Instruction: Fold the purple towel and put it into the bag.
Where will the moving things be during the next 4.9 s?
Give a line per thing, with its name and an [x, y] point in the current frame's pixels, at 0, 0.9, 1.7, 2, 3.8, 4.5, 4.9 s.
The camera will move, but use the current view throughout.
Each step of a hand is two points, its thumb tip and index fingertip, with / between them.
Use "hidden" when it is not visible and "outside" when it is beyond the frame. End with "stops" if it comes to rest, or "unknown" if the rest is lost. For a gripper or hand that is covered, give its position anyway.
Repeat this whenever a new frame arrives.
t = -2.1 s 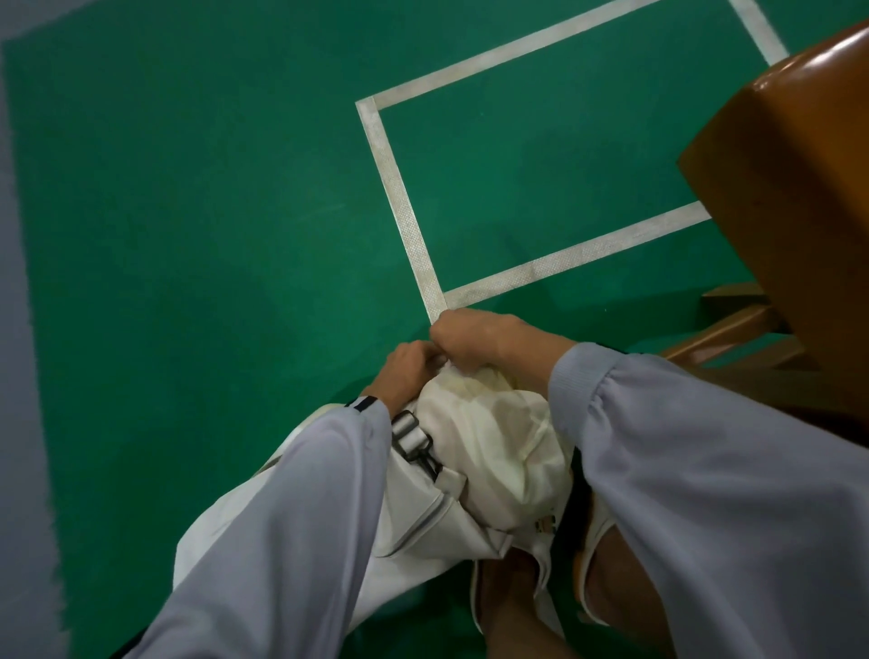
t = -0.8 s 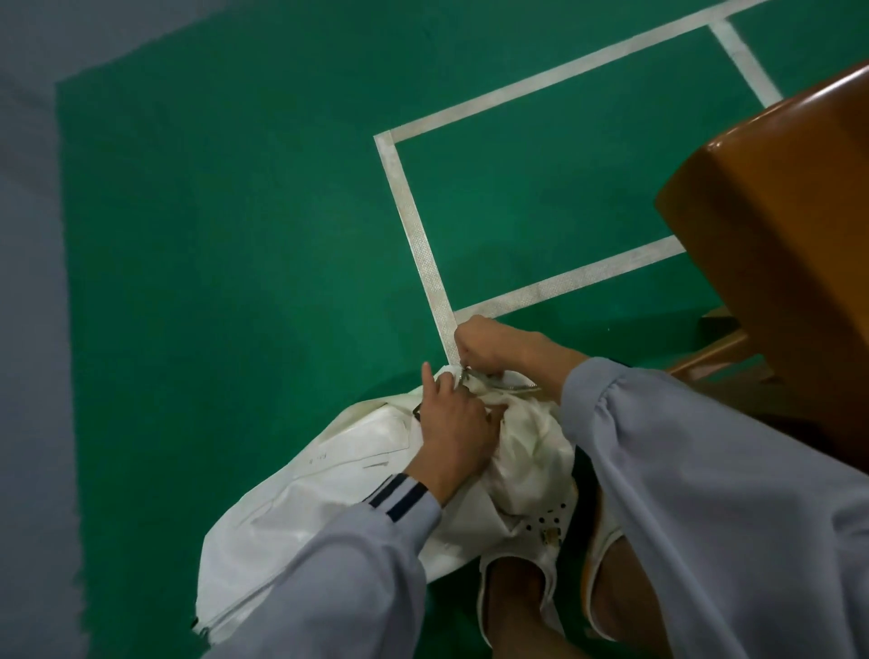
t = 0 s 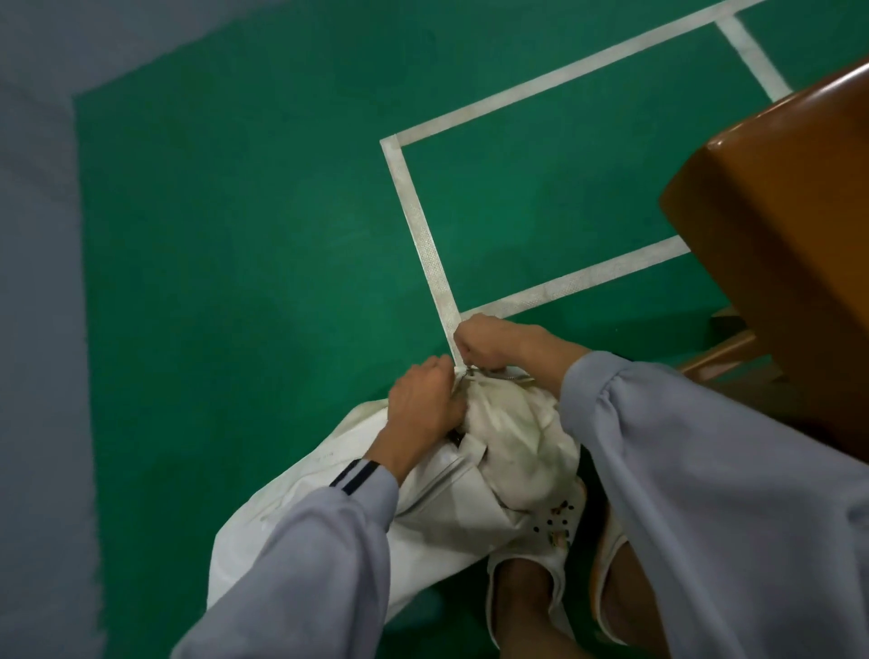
white duffel bag: [401, 510] [410, 506] [425, 495] [425, 499] [371, 483] [385, 531] [420, 513]
left hand: [457, 393]/[446, 390] [467, 381]/[459, 385] [465, 370]/[457, 365] [453, 359]/[447, 358] [496, 425]/[492, 413] [465, 382]/[455, 406] [461, 375]/[459, 378]
right hand: [476, 352]/[475, 358] [475, 354]/[468, 349] [476, 351]/[475, 360] [480, 365]/[472, 366] [485, 358]/[478, 371] [498, 385]/[490, 392] [478, 375]/[481, 380]

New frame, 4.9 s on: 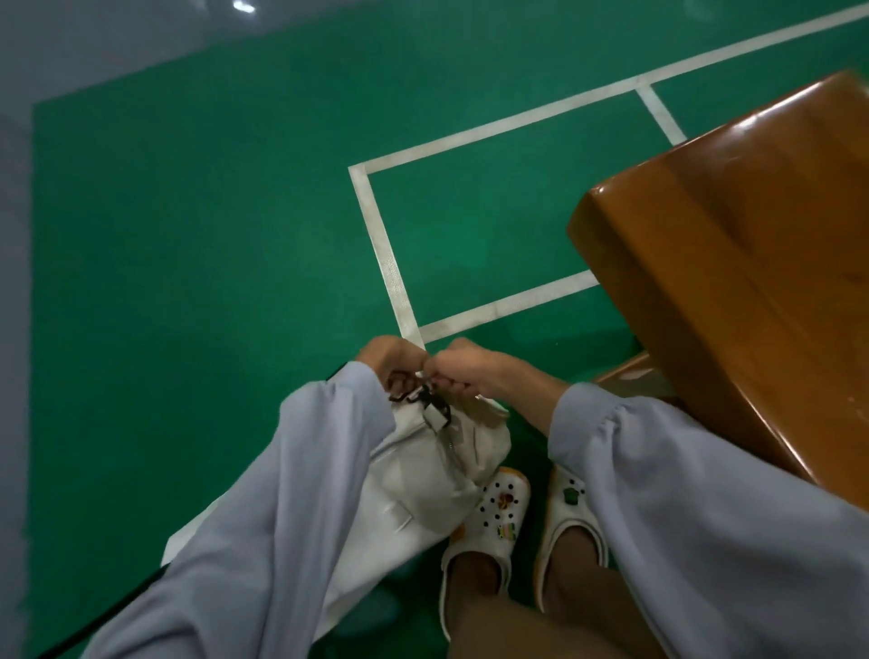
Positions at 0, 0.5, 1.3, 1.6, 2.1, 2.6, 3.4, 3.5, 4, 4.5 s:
white duffel bag: [377, 503] [375, 509] [377, 506] [378, 507] [333, 497] [301, 522] [389, 460] [388, 461] [398, 458] [393, 467]
left hand: [418, 378]/[416, 380] [425, 363]/[414, 367] [471, 444]/[463, 425] [452, 418]/[462, 407] [414, 369]/[408, 371] [393, 365]/[387, 363] [457, 351]/[452, 349] [461, 359]/[462, 355] [468, 352]/[462, 353] [459, 390]/[460, 371]
right hand: [432, 376]/[434, 380] [468, 406]/[469, 402] [516, 421]/[513, 436] [486, 449]/[488, 452] [426, 397]/[428, 416] [408, 401]/[408, 430] [458, 380]/[459, 392] [457, 388]/[459, 387] [484, 355]/[468, 378] [476, 372]/[484, 372]

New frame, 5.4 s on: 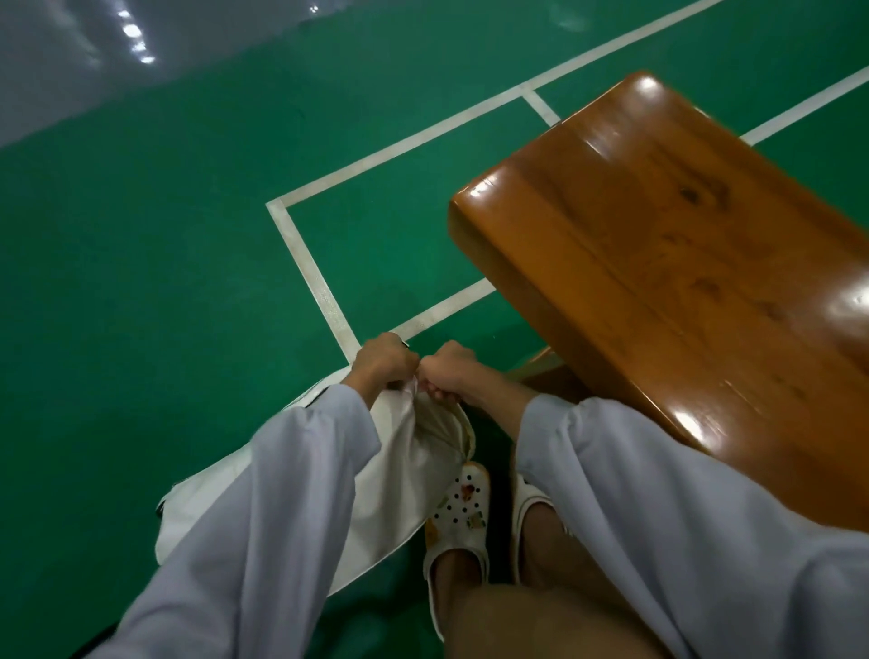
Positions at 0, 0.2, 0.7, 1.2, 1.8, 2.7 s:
white duffel bag: [364, 482] [366, 475] [309, 444] [302, 447] [329, 471] [318, 504]
left hand: [410, 366]/[404, 372] [395, 348]/[393, 348] [449, 370]/[415, 383] [442, 400]/[430, 395] [381, 395]/[376, 414] [268, 469]/[283, 444]
right hand: [426, 376]/[425, 389] [446, 404]/[445, 412] [473, 446]/[474, 450] [476, 444]/[473, 446] [394, 380]/[420, 366] [342, 426]/[336, 383]

